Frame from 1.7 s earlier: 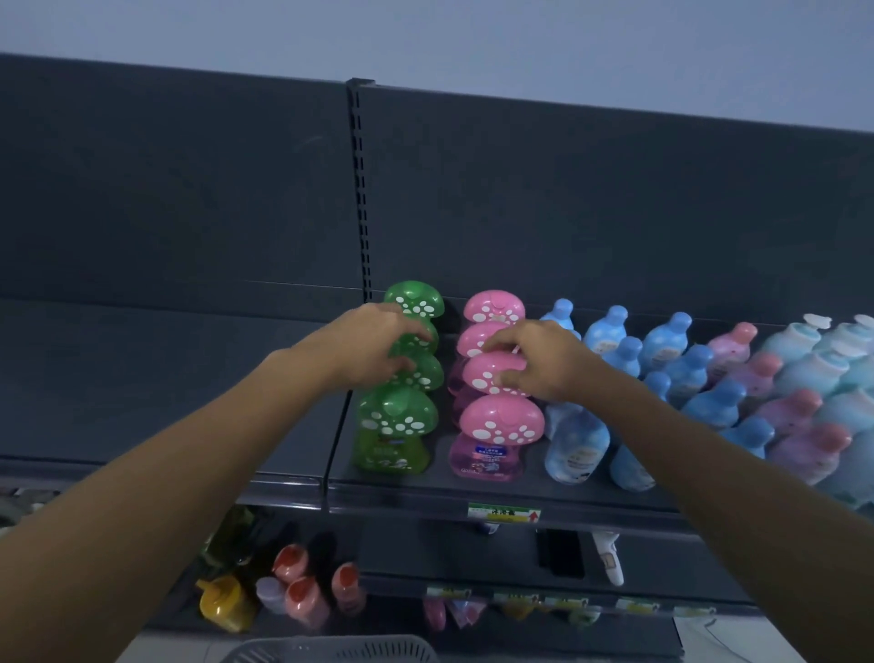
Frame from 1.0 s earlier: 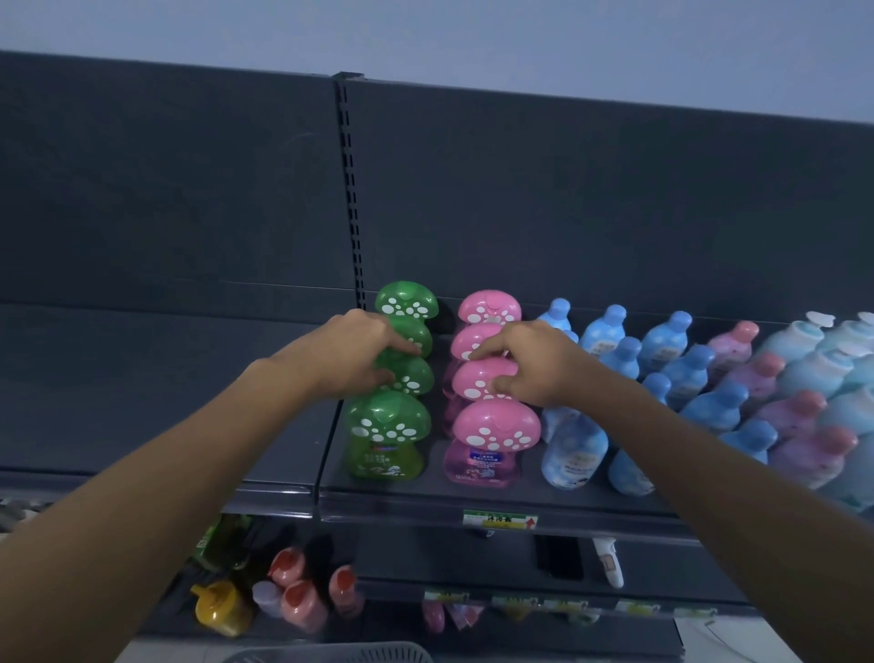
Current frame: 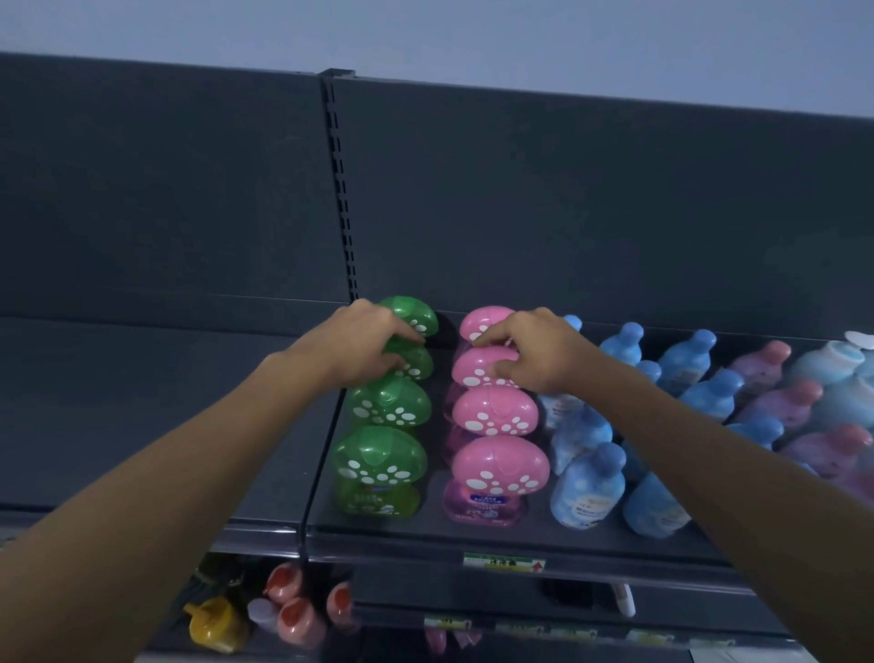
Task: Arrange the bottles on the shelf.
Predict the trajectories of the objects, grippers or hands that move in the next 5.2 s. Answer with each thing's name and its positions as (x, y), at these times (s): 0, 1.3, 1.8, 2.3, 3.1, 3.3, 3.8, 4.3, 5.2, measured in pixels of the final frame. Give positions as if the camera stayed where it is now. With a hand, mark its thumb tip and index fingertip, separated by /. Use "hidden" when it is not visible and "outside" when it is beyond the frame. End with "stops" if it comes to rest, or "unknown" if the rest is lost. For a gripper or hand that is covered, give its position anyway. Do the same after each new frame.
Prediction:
small blue bottle: hidden hidden (656, 440) (670, 456) (679, 448) (669, 441) (660, 440) stops
left hand: (405, 365)/(426, 335) (409, 323)/(430, 297) (445, 317)/(459, 295) (628, 437)/(627, 411) (633, 443)/(628, 421) (627, 403)/(627, 377) (593, 407)/(602, 397) (594, 404)/(601, 394) (580, 366)/(588, 355)
right hand: (495, 366)/(473, 340) (486, 326)/(460, 307) (532, 338)/(511, 313) (692, 445)/(680, 424) (697, 441)/(691, 424) (689, 417)/(671, 393) (681, 420)/(663, 404) (677, 416)/(659, 404) (646, 377)/(633, 367)

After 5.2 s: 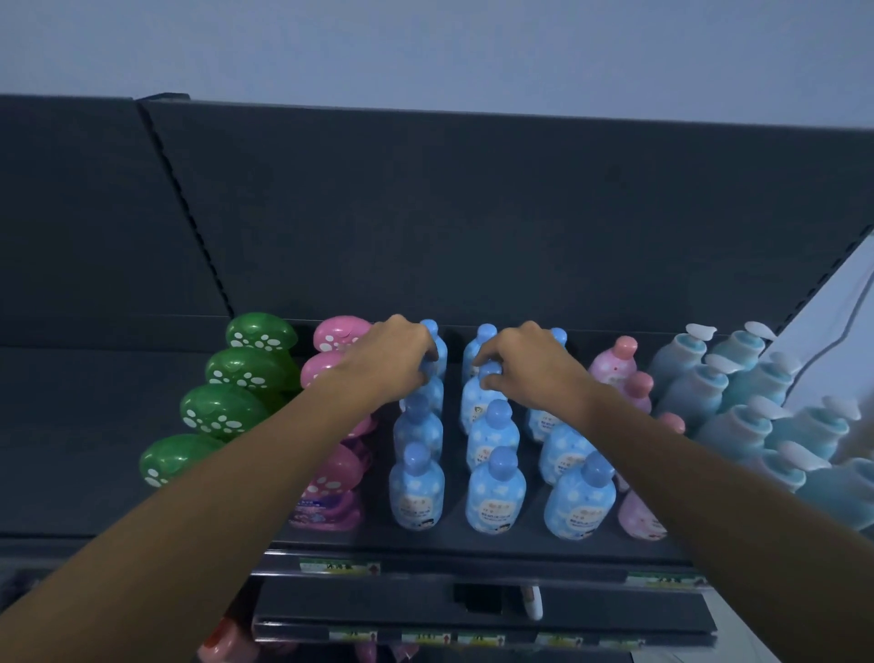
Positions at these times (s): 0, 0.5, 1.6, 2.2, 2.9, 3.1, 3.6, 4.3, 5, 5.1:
small blue bottle: (557, 338) (557, 338) (543, 362) (545, 359) (541, 350) stops
small pink bottle: (640, 518) (640, 518) (640, 518) (640, 518) (640, 518) (640, 518) (640, 518) (640, 518) (639, 499) (640, 500)
left hand: (421, 368)/(435, 358) (424, 370)/(440, 354) (498, 342)/(496, 322) (504, 329)/(496, 308) (500, 372)/(510, 360) (498, 372)/(509, 360) (519, 371)/(516, 347) (528, 418)/(521, 394) (668, 416)/(696, 423) (673, 418)/(718, 433)
right hand: (485, 376)/(476, 367) (489, 375)/(479, 360) (557, 344)/(552, 334) (544, 336)/(547, 317) (566, 384)/(551, 369) (564, 382)/(551, 367) (566, 404)/(571, 385) (573, 433)/(566, 405) (691, 476)/(686, 456) (692, 480)/(686, 459)

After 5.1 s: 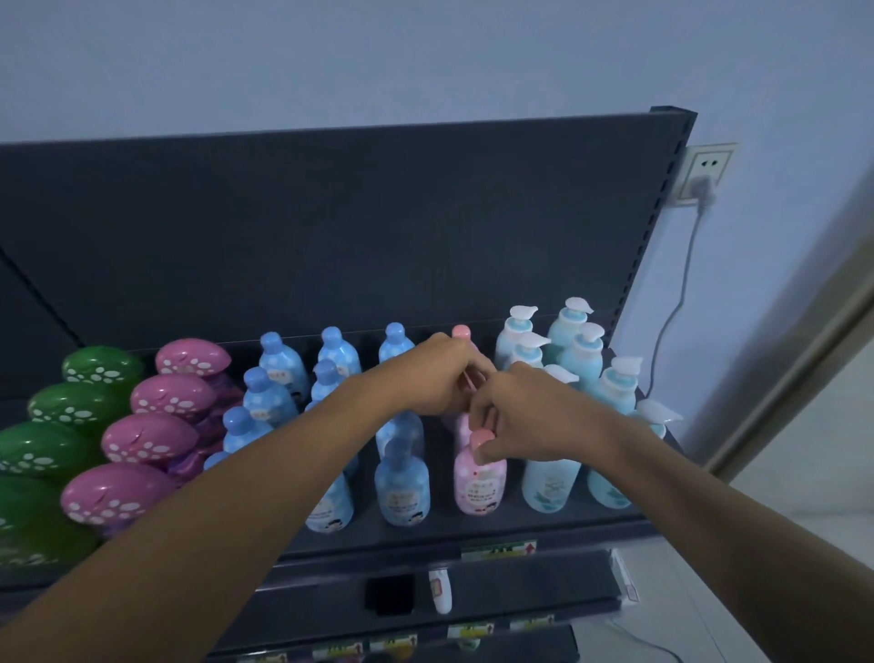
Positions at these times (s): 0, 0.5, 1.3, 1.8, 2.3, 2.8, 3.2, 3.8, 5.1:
pale teal pump bottle: (549, 481) (549, 481) (549, 481) (549, 481) (549, 481) (549, 481) (547, 462) stops
pale teal pump bottle: (615, 481) (615, 481) (615, 481) (615, 481) (615, 481) (615, 481) (632, 463) (625, 460) (621, 457)
left hand: (468, 394)/(494, 402) (458, 393)/(453, 406) (452, 330)/(460, 314) (450, 340)/(454, 343) (454, 334)/(468, 316) (551, 390)/(549, 367) (579, 434)/(582, 402) (544, 411)/(574, 394) (539, 379)/(549, 357)
right hand: (474, 449)/(473, 430) (474, 450)/(475, 432) (468, 366)/(480, 361) (462, 370)/(473, 365) (467, 368)/(490, 359) (603, 401)/(607, 374) (642, 429)/(630, 397) (629, 426)/(626, 396) (603, 368)/(620, 352)

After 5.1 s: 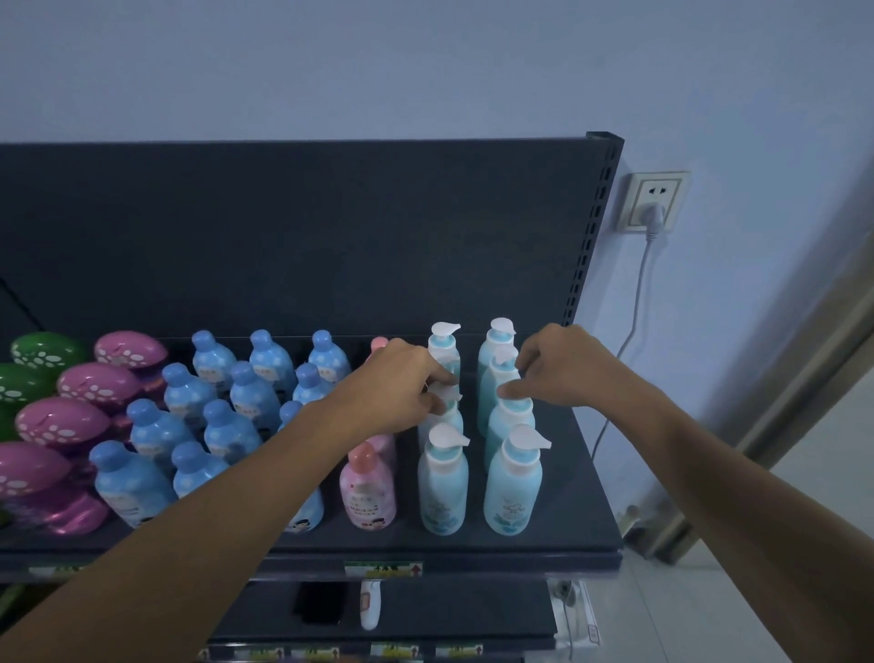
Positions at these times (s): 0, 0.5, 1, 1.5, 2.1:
left hand: (438, 397)/(454, 376) (402, 362)/(427, 350) (439, 366)/(448, 349) (436, 376)/(447, 346) (444, 342)/(447, 325)
right hand: (496, 391)/(526, 377) (484, 361)/(497, 339) (490, 361)/(520, 353) (476, 347)/(506, 338) (490, 332)/(500, 324)

